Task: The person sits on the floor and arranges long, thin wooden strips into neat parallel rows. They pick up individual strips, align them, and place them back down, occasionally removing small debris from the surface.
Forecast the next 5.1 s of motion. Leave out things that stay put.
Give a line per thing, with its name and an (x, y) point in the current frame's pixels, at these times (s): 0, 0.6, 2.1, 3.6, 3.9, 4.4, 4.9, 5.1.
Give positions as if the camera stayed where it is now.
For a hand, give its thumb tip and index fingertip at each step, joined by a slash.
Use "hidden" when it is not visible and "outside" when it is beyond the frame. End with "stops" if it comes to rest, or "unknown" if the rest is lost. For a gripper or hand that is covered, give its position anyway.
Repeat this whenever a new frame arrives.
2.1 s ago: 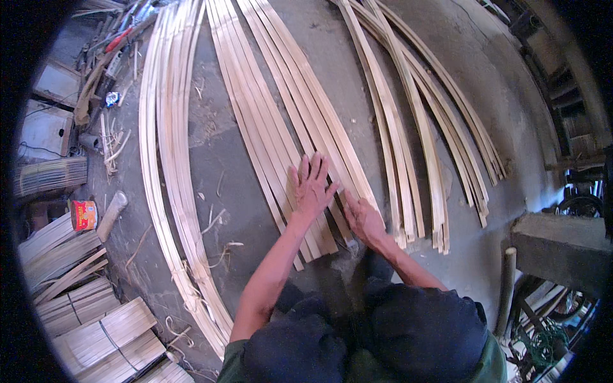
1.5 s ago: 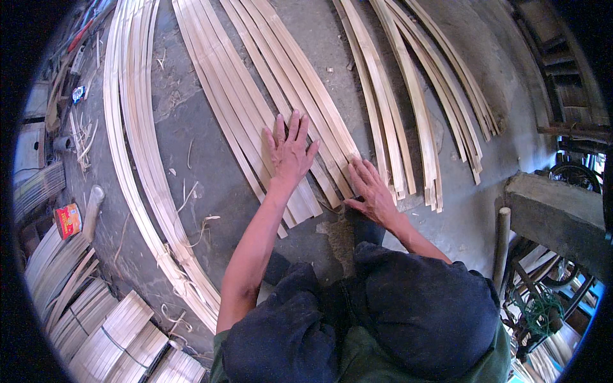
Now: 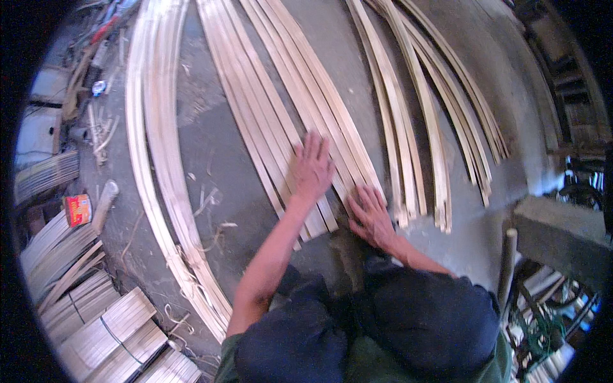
bunch of long pale wooden strips: (312, 86) (285, 43) (287, 36) (304, 60) (304, 61) (305, 75) (315, 82) (316, 84)
left hand: (334, 163)/(325, 137) (326, 155)/(310, 141) (339, 151)/(318, 138) (325, 146)/(300, 129) (327, 146)/(301, 126) (319, 148)/(297, 128) (327, 148)/(301, 131) (328, 152)/(305, 134)
right hand: (351, 222)/(351, 197) (350, 224)/(347, 200) (350, 188)/(352, 168) (351, 190)/(349, 170) (352, 188)/(349, 169) (373, 183)/(371, 171) (366, 218)/(363, 192) (369, 219)/(366, 194)

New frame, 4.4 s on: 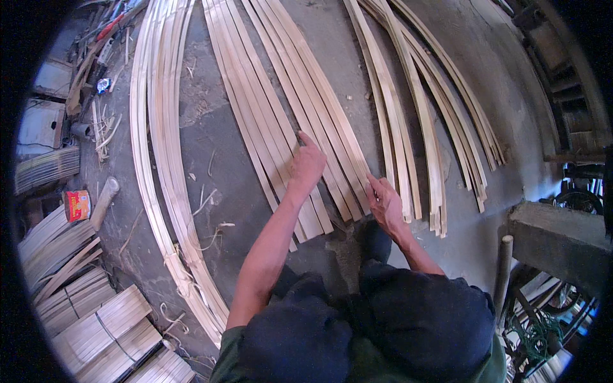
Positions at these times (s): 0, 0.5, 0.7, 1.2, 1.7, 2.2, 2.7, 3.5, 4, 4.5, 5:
bunch of long pale wooden strips: (306, 81) (317, 89) (318, 91) (318, 92) (313, 87) (317, 85) (317, 87) (322, 94) stops
left hand: (318, 153)/(297, 132) (325, 153)/(301, 136) (327, 157)/(304, 138) (328, 159)/(308, 138) (337, 159)/(331, 131) (336, 159)/(338, 134) (336, 158)/(340, 136) (335, 157)/(332, 130) (339, 164)/(340, 140) (342, 165)/(345, 143) (342, 165)/(338, 139)
right hand: (370, 188)/(368, 176) (362, 222)/(360, 196) (365, 223)/(363, 198) (371, 217)/(366, 196) (370, 216)/(362, 198) (369, 206)/(371, 188) (368, 202)/(366, 185) (343, 221)/(342, 198) (364, 220)/(366, 200) (374, 213)/(373, 202) (361, 198)/(357, 181)

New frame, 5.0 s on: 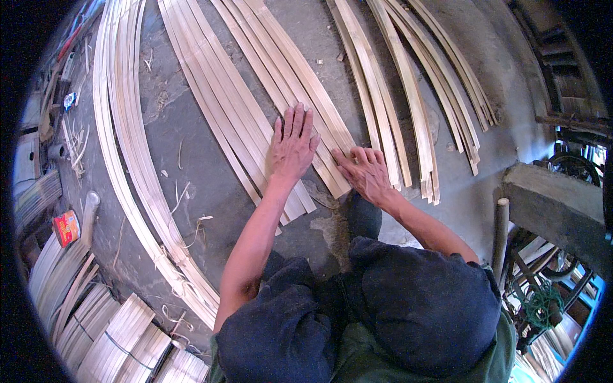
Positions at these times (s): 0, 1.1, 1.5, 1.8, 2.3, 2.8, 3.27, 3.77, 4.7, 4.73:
bunch of long pale wooden strips: (283, 65) (281, 60) (276, 58) (276, 58) (276, 58) (276, 58) (222, 10) (240, 10) stops
long thin wooden strip: hidden (303, 59) (305, 63) (299, 42) (275, 27) (253, 17) outside stops
long thin wooden strip: (239, 76) (239, 76) (239, 76) (239, 76) (239, 76) (239, 76) (239, 76) (206, 31) (226, 23) (225, 23)
left hand: (317, 136)/(309, 109) (324, 140)/(328, 116) (326, 142)/(327, 117) (328, 144)/(326, 118) (328, 143)/(328, 117) (332, 144)/(330, 118) (313, 132)/(306, 109) (288, 132)/(267, 119) (314, 123)/(312, 119) (314, 123)/(312, 119)
right hand: (343, 169)/(336, 151) (355, 165)/(354, 148) (345, 136)/(351, 126) (351, 129)/(356, 112) (344, 137)/(344, 118) (346, 143)/(346, 120) (328, 155)/(327, 143) (307, 172)/(308, 156) (332, 164)/(334, 145) (332, 164)/(335, 144)

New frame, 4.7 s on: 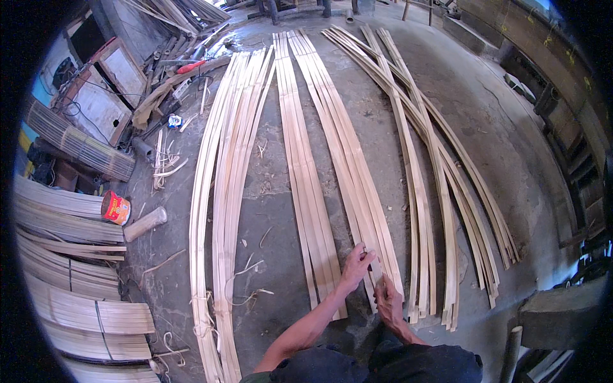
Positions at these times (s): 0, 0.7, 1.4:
left hand: (373, 253)/(372, 250) (361, 256)/(347, 238) (358, 258)/(342, 240)
right hand: (377, 287)/(383, 272) (365, 290)/(369, 273) (361, 291)/(364, 272)

